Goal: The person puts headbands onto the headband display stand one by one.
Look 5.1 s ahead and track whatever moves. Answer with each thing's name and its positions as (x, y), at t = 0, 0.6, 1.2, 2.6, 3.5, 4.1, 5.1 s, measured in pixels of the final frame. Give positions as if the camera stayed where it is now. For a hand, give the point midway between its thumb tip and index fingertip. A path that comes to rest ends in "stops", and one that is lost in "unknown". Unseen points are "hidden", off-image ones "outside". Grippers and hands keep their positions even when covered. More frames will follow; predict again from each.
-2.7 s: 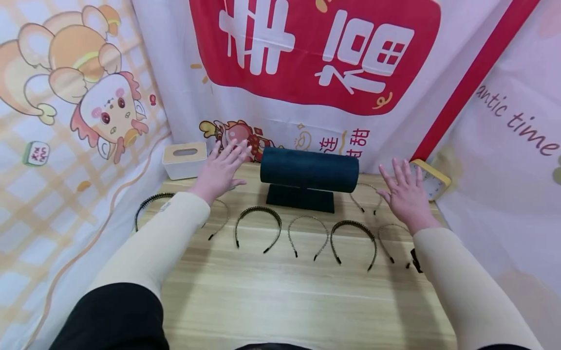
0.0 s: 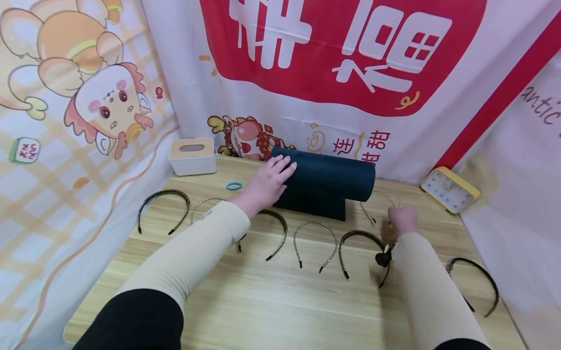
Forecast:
thin gold beaded headband: (382, 194) (409, 191) (419, 186) (411, 179) (400, 171) (384, 165) (346, 177)
right hand: (389, 215) (393, 192) (407, 187) (408, 179) (396, 170) (381, 156) (346, 161)

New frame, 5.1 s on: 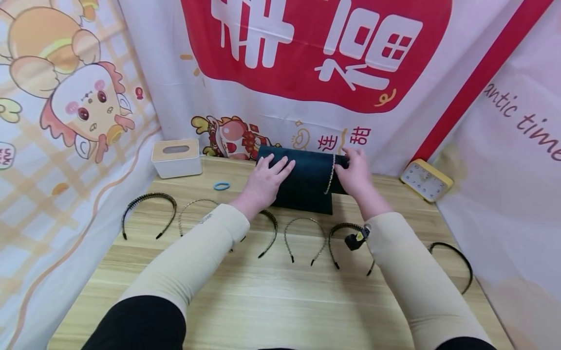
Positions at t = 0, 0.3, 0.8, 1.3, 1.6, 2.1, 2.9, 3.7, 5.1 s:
thin gold beaded headband: (332, 172) (331, 173) (321, 173) (305, 172) stops
right hand: (332, 157) (324, 173) (314, 175) (300, 174) (298, 174) (294, 174) (304, 171) unknown

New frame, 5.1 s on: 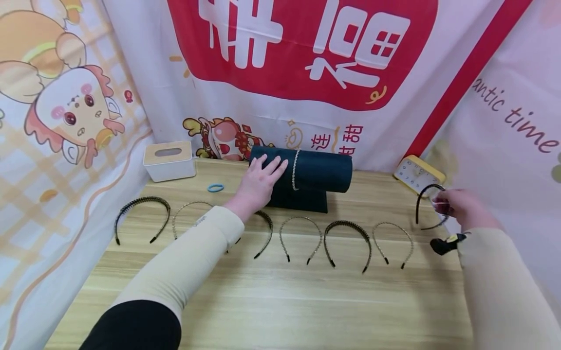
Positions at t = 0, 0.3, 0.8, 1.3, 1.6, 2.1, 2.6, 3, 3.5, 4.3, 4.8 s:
black rhinestone headband: hidden (419, 182) (381, 176) (369, 172) (361, 172) (356, 169) (343, 168) (337, 168) (336, 168) (335, 168) (317, 168)

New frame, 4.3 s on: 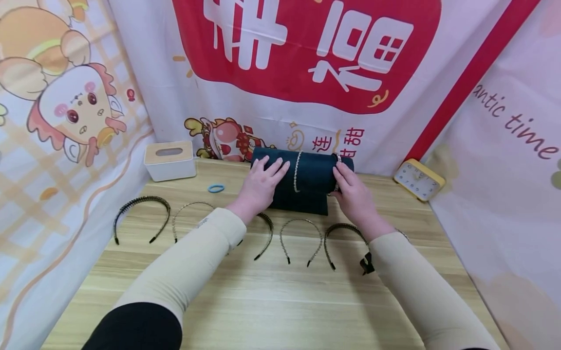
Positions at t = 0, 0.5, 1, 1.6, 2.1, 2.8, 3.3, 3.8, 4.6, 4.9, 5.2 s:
black rhinestone headband: (337, 170) (319, 171) (309, 171) stops
thin metallic headband: (402, 232) (402, 232) (402, 232) (402, 232) (402, 232) (391, 227) (392, 229) (410, 219) (390, 184) (372, 179) (369, 176)
right hand: (328, 180) (310, 179) (299, 177) (302, 176) (368, 181) (393, 235) (403, 241) (419, 223) (383, 185) (370, 185) (359, 180)

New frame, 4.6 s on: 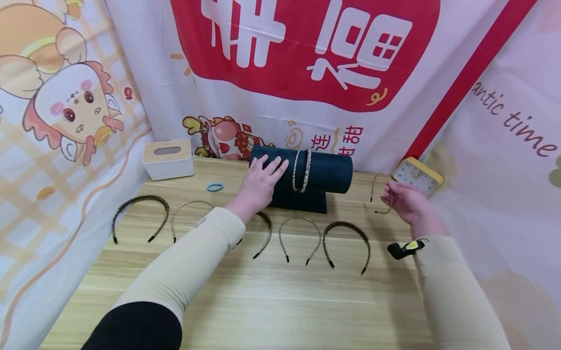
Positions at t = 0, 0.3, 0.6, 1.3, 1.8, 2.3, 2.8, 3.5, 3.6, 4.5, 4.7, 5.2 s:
thin metallic headband: (388, 182) (370, 177) (366, 175) (364, 165) (353, 164) (340, 169) (335, 171) (332, 168) (330, 168) (331, 168) (328, 169) (315, 169)
right hand: (382, 183) (369, 183) (358, 178) (355, 165) (344, 161) (333, 165) (330, 176) (323, 178) (322, 178) (321, 178) (318, 178) (306, 177)

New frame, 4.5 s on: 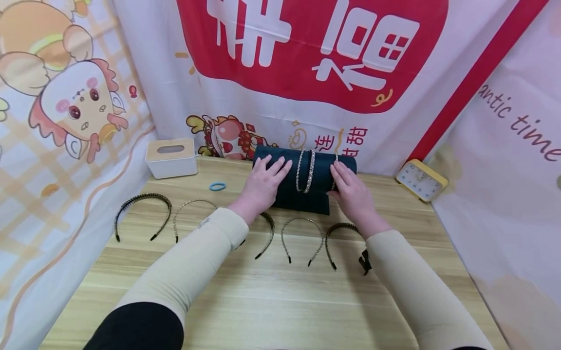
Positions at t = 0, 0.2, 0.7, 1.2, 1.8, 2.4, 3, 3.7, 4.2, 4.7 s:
thin metallic headband: (335, 169) (332, 170) (319, 170) stops
dark brown toothed headband: (345, 226) (345, 226) (345, 226) (345, 226) (345, 226) (348, 225) (366, 224) (386, 193) (372, 173) (348, 168)
right hand: (325, 179) (322, 179) (310, 178) (307, 176) (354, 192) (348, 227) (363, 228) (380, 194) (367, 175) (345, 168)

